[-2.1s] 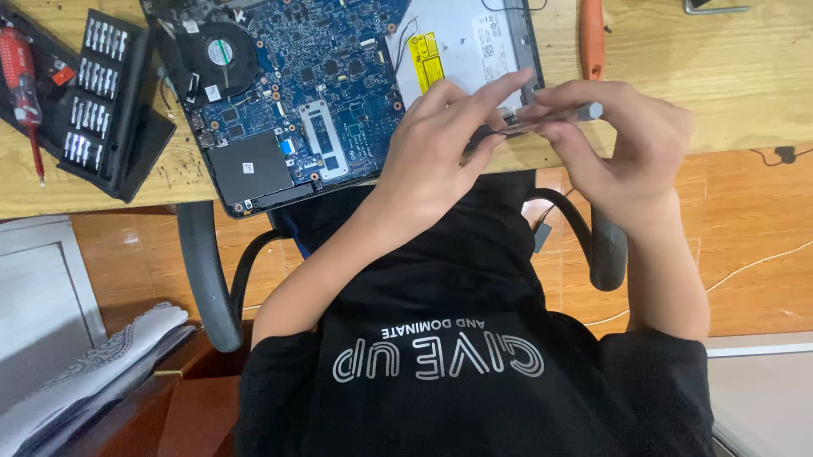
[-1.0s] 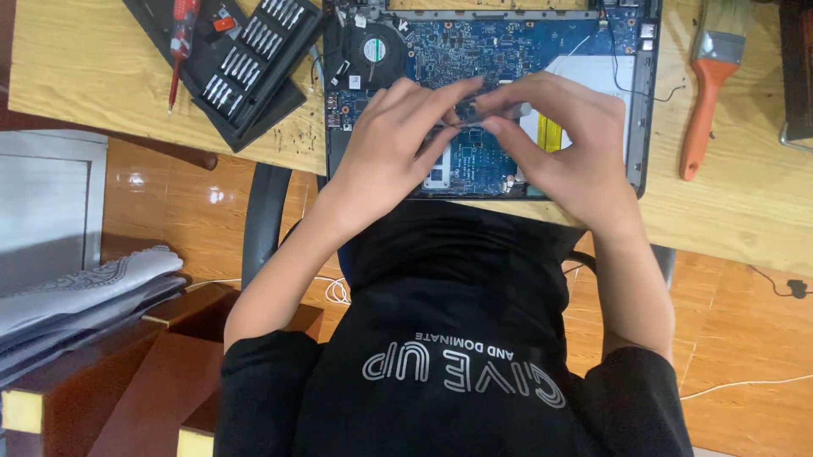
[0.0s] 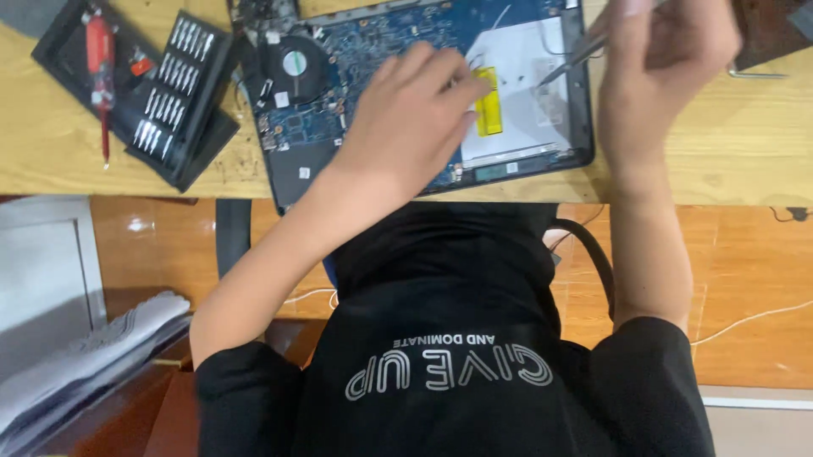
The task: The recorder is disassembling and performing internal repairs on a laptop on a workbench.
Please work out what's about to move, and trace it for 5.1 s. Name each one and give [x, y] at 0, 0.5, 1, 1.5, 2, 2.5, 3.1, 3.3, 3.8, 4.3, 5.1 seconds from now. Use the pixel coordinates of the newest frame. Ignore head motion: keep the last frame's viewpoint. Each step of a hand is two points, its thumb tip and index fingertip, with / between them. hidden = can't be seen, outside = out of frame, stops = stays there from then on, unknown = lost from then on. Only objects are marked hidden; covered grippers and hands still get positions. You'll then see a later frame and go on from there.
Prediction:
silver precision screwdriver: [594, 46] [585, 27] [577, 27] [579, 34] [593, 31] [627, 27] [625, 79] [621, 77] [619, 71] [647, 51] [678, 104]
tiny black screw: [521, 79] [521, 79] [521, 79] [521, 79] [523, 57] [525, 34] [505, 57] [506, 50] [507, 42] [534, 50] [584, 117]
left hand: [466, 116]/[484, 90] [387, 48]/[393, 24] [447, 109]/[448, 82] [505, 102]/[509, 77] [517, 65]/[512, 57] [514, 49]/[516, 45] [493, 69]/[492, 68] [496, 63]/[494, 62] [498, 57]/[498, 54] [518, 63]/[518, 47] [519, 162]/[519, 123]
right hand: outside/[629, 3] [598, 0]/[593, 11] [583, 6]/[579, 1] outside/[588, 9] outside [670, 18]/outside [671, 94]/[679, 61] [665, 91]/[677, 61] [658, 81]/[671, 60] [635, 45]/[749, 22] [670, 97]/[773, 91]

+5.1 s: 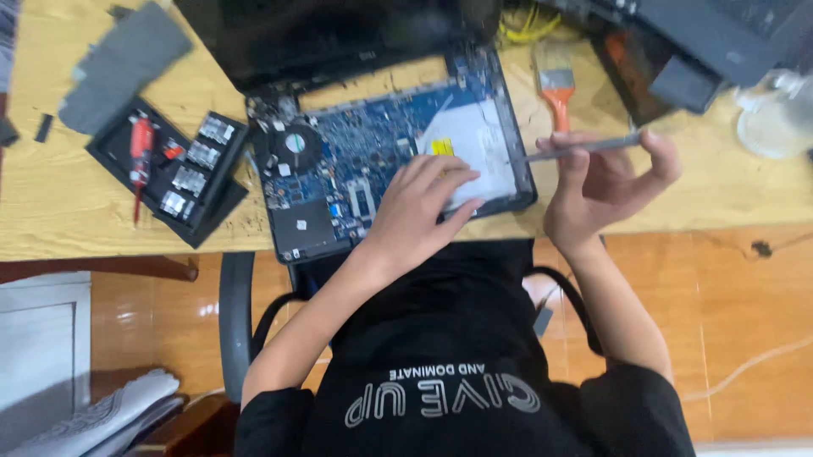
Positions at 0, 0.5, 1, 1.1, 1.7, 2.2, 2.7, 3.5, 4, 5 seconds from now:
silver precision screwdriver: [579, 149] [570, 169] [535, 176] [538, 174] [528, 174] [524, 173] stops
left hand: [476, 203]/[472, 174] [471, 227]/[478, 205] stops
right hand: [575, 145]/[635, 133] [564, 161]/[610, 148] [530, 169]/[565, 157] [532, 166]/[570, 156] [521, 171]/[553, 156] [516, 170]/[546, 155] [514, 184]/[539, 165] [521, 189]/[544, 174] [516, 190]/[530, 169] [512, 191]/[539, 171]

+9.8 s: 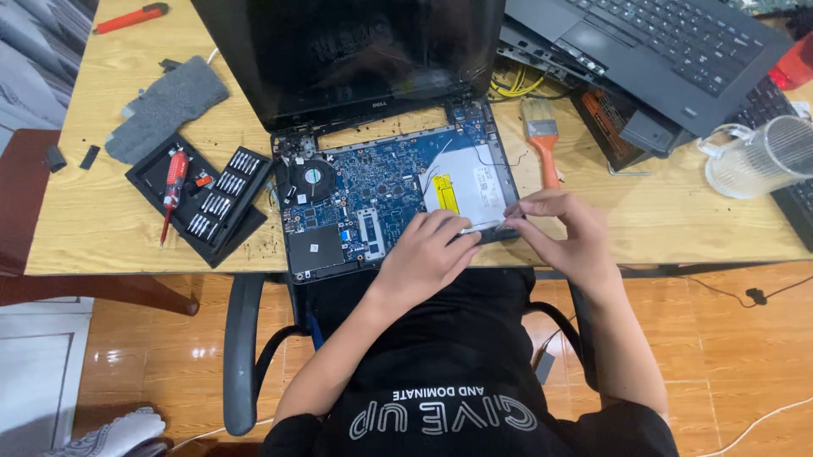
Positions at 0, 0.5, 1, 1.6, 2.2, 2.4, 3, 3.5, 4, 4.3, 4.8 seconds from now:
silver precision screwdriver: [513, 215] [514, 213] [513, 212] [512, 214] [513, 212] [510, 214] [513, 209] [513, 208] [484, 191] [420, 134] [408, 85]
left hand: [474, 255]/[474, 237] [473, 255]/[474, 236] [470, 254]/[473, 236] [470, 254]/[474, 233] [472, 252]/[474, 233] [471, 252]/[473, 233] [472, 251]/[474, 233] [473, 251]/[473, 233] [459, 254]/[462, 218] [389, 172]/[383, 161] [363, 130]/[359, 131]
right hand: [512, 219]/[529, 204] [517, 220]/[537, 208] [513, 218]/[530, 209] [516, 218]/[533, 209] [512, 216]/[534, 204] [515, 217]/[535, 208] [511, 213]/[532, 208] [507, 212]/[534, 207] [483, 192]/[509, 175] [425, 134]/[454, 125] [406, 78]/[399, 68]

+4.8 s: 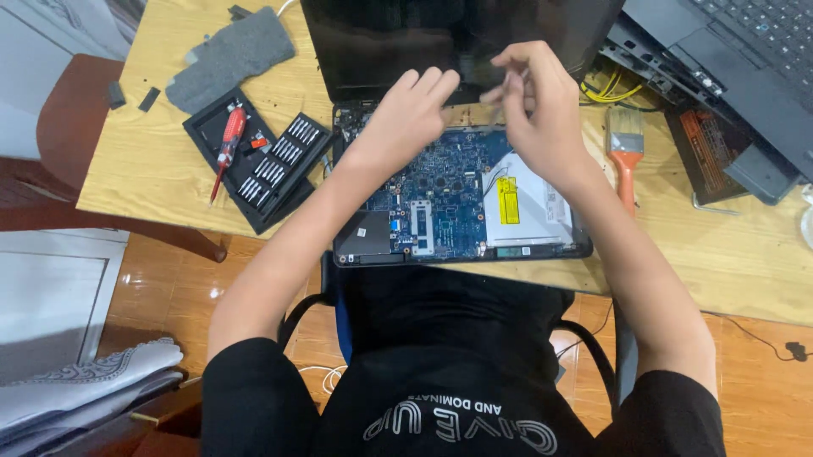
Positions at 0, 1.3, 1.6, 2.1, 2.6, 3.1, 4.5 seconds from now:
silver precision screwdriver: [506, 86] [482, 121] [480, 122] [480, 122] [492, 111] [640, 239] [558, 233]
left hand: [433, 121]/[429, 121] [444, 111]/[427, 106] [445, 110]/[432, 104] [441, 114]/[429, 110] [452, 133]/[448, 129] [472, 210]/[467, 199] [466, 200]/[465, 186]
right hand: [505, 78]/[500, 65] [477, 151]/[476, 144] [479, 153]/[475, 145] [480, 150]/[476, 143] [503, 130]/[489, 105] [612, 252]/[609, 203] [584, 252]/[576, 221]

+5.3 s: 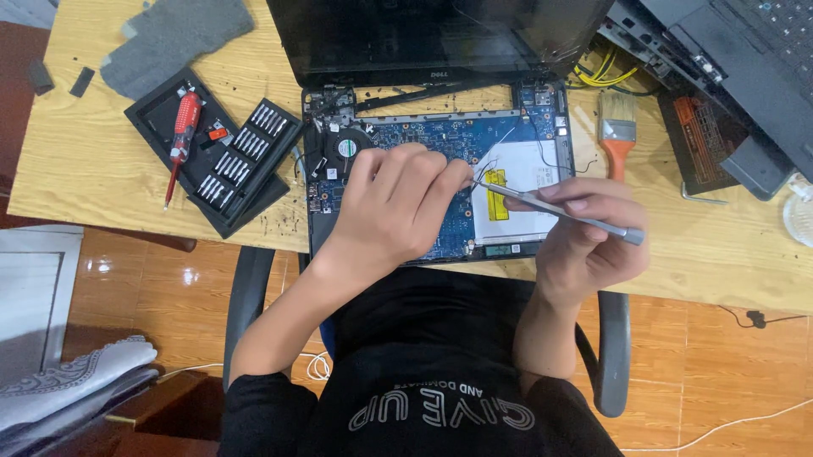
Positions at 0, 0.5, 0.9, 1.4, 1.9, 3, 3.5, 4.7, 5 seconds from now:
silver precision screwdriver: [559, 211] [558, 207] [558, 211] [575, 200] [564, 210] [553, 211] [562, 211] [561, 213] [549, 209]
tiny black screw: [474, 182] [475, 180] [475, 180] hidden hidden [496, 215] hidden [492, 220] [492, 220]
left hand: [461, 173]/[458, 157] [460, 172]/[459, 157] [459, 176]/[460, 158] [466, 183]/[471, 150] [465, 225]/[467, 211] [491, 229]/[488, 212] [496, 223]/[494, 214] [482, 227]/[483, 208] [483, 228]/[482, 216]
right hand: [591, 231]/[578, 198] [591, 227]/[577, 196] [587, 230]/[580, 197] [601, 209]/[620, 178] [567, 193]/[575, 180] [558, 198]/[566, 183] [575, 201]/[582, 183] [572, 207]/[622, 205] [553, 201]/[601, 201]

